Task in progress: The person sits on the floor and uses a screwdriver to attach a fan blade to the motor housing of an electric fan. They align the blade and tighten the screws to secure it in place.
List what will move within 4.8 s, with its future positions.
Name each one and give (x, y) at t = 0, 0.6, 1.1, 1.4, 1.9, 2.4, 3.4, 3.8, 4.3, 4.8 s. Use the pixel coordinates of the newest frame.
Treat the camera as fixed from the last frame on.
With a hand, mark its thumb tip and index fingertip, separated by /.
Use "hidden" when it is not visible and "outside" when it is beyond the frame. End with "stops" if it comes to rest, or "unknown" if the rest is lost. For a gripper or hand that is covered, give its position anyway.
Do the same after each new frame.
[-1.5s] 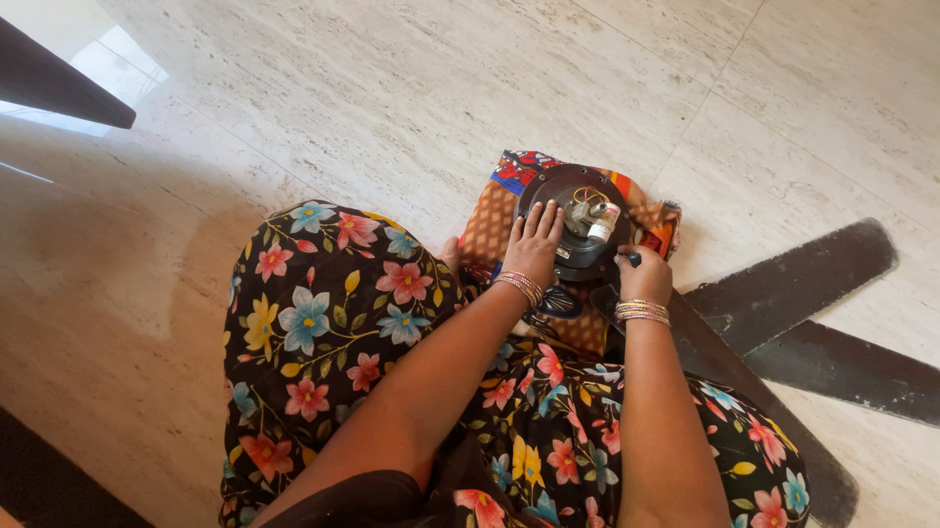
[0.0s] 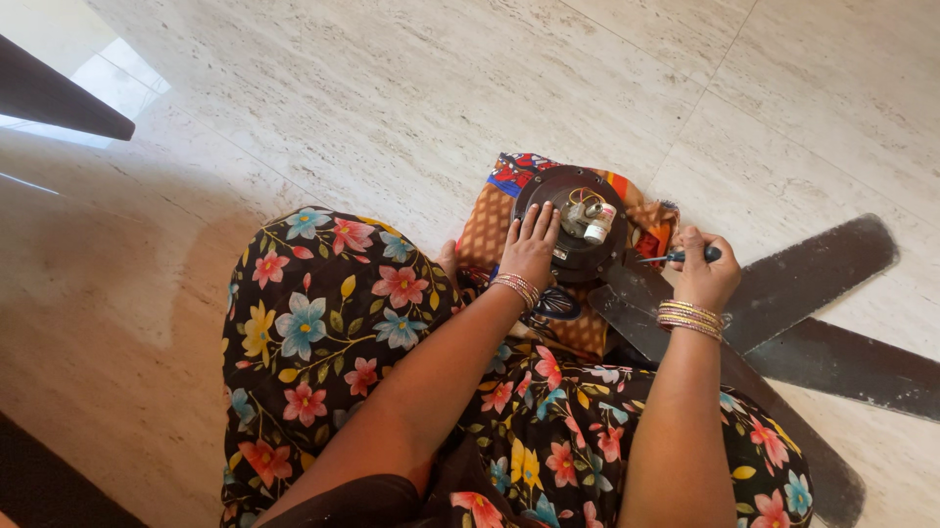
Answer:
screwdriver with dark handle: (681, 257) (655, 252) (648, 253) (649, 253) (647, 253) (648, 253) (648, 251) (644, 251) (652, 248) (651, 249)
right hand: (691, 224)/(686, 241) (659, 226)/(662, 228) (646, 230)/(651, 230) (647, 231)/(652, 230) (644, 232)/(648, 232) (644, 236)/(649, 236) (644, 255)/(652, 242) (641, 249)/(651, 243) (653, 242)/(664, 238) (648, 243)/(659, 240)

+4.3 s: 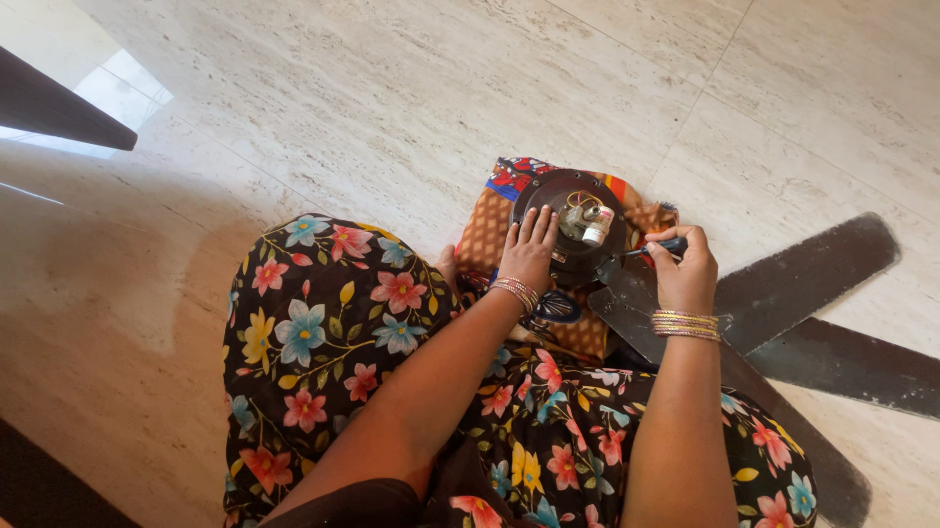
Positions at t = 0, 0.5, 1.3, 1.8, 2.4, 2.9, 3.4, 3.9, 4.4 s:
left hand: (547, 269)/(554, 212) (548, 279)/(551, 214) stops
right hand: (652, 242)/(663, 238) (646, 244)/(658, 240) (638, 245)/(650, 239) (642, 241)/(658, 231) (639, 237)/(656, 234) (641, 240)/(656, 236) (642, 237)/(656, 235) (640, 237)/(652, 233) (635, 233)/(653, 232)

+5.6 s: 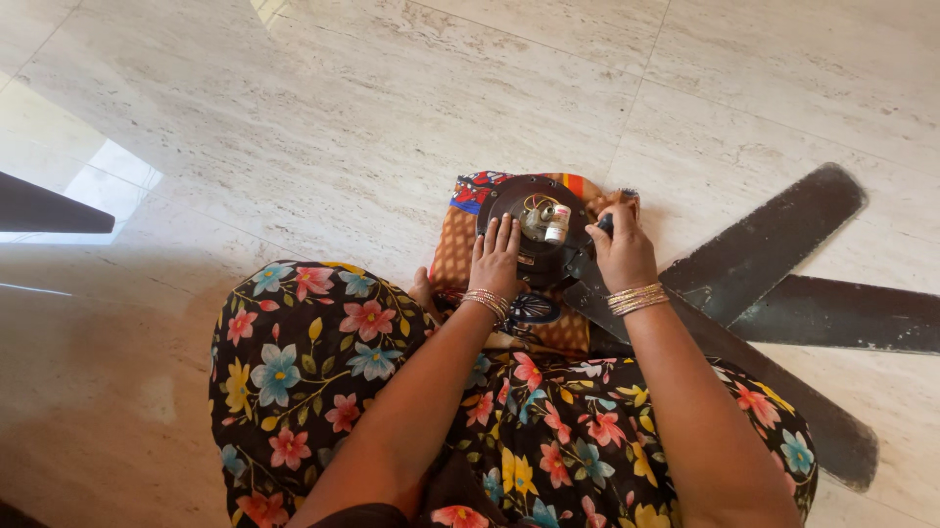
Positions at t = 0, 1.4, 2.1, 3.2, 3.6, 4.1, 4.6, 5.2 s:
screwdriver with dark handle: (601, 229) (610, 228) (609, 228) (621, 235) (615, 237) (581, 256) (579, 253) (586, 259)
left hand: (523, 289)/(514, 218) (523, 291)/(513, 218) (523, 288)/(515, 217) (525, 290)/(516, 217) (530, 291)/(522, 217) (525, 295)/(512, 224) (549, 283)/(535, 276) (580, 303)/(579, 309)
right hand: (586, 227)/(603, 219) (604, 222)/(617, 217) (597, 224)/(613, 215) (616, 222)/(620, 215) (606, 238)/(609, 235) (575, 261)/(584, 254) (572, 257)/(582, 253) (581, 262)/(591, 255)

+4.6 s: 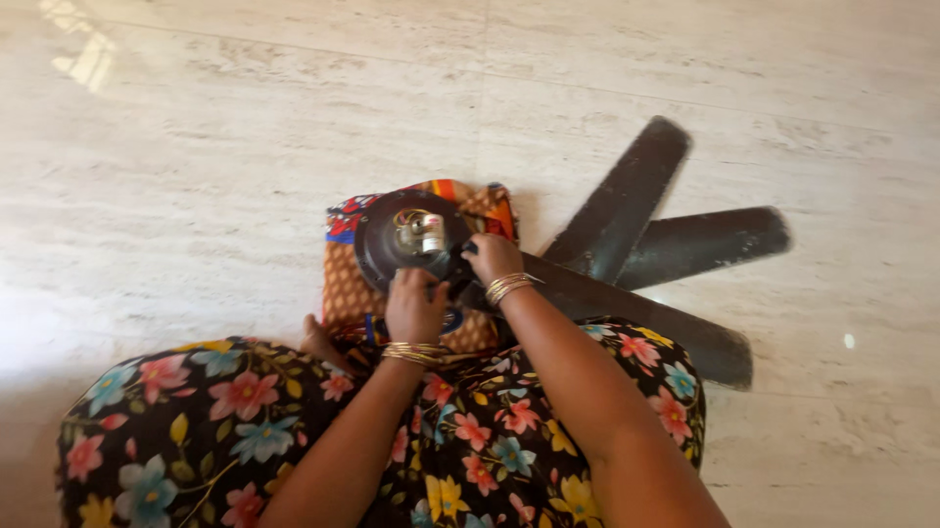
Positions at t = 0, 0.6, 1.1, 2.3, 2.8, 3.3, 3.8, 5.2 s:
screwdriver with dark handle: (467, 249) (475, 254) (478, 257) stops
left hand: (444, 288)/(429, 284) (482, 297)/(484, 302) (490, 298)/(495, 304) (494, 300)/(497, 303) (494, 299)/(498, 303) (493, 300)/(498, 304) (493, 299)/(497, 304) (491, 302)/(490, 309)

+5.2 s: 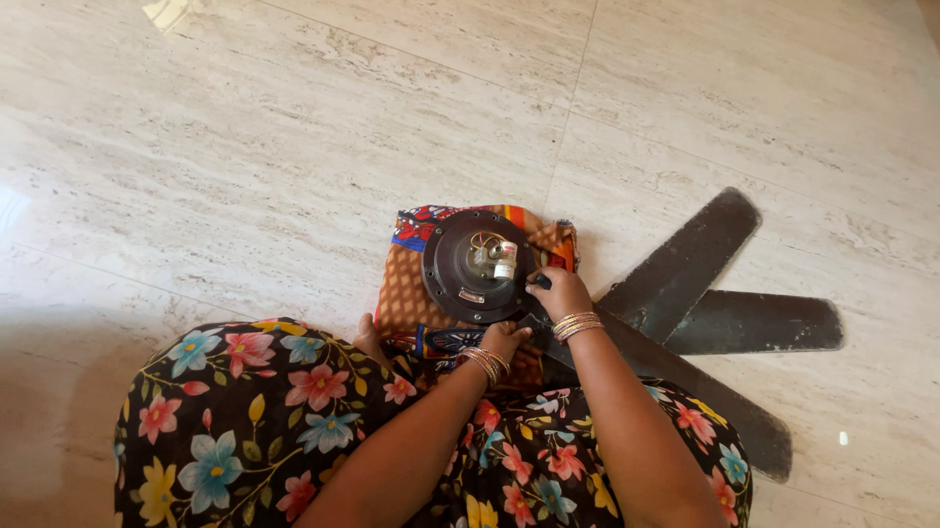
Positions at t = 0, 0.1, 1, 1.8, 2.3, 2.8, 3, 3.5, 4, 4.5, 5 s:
screwdriver with dark handle: (539, 282) (540, 282) (538, 284) (540, 282) (538, 283) (539, 282) (541, 283) (544, 282) (543, 282) (532, 285) (520, 286)
left hand: (531, 329)/(528, 336) (532, 329)/(531, 336) (534, 328)/(534, 335) (532, 328)/(533, 334) (532, 327)/(532, 333) (532, 327)/(533, 334) (532, 328)/(532, 335) (533, 328)/(534, 336) (532, 329)/(532, 336) (521, 336)/(500, 342) (511, 302)/(509, 283)

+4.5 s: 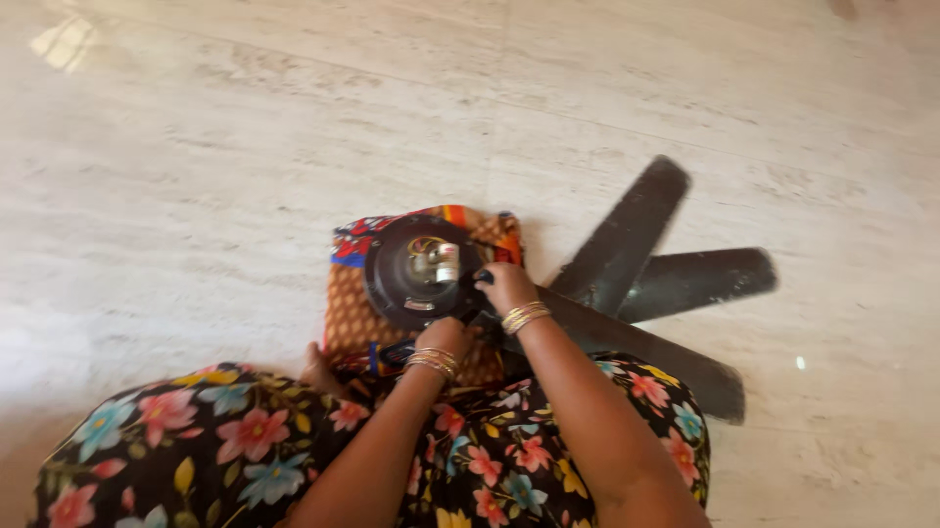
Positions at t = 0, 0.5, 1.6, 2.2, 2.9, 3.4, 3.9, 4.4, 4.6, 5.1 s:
screwdriver with dark handle: (482, 277) (470, 280) (497, 263) (497, 266) (492, 271) (485, 270) (482, 267) stops
left hand: (480, 329)/(460, 339) (463, 298)/(459, 280) (460, 298)/(461, 294) (461, 296)/(461, 290) (459, 295)/(460, 291) (476, 289)/(470, 280) stops
right hand: (475, 285)/(479, 275) (465, 287)/(474, 277) (490, 267)/(493, 255) (489, 272)/(492, 261) (486, 278)/(487, 266) (480, 281)/(483, 267) (472, 276)/(479, 259) (476, 274)/(478, 258) (465, 268)/(487, 252) (469, 264)/(489, 249)

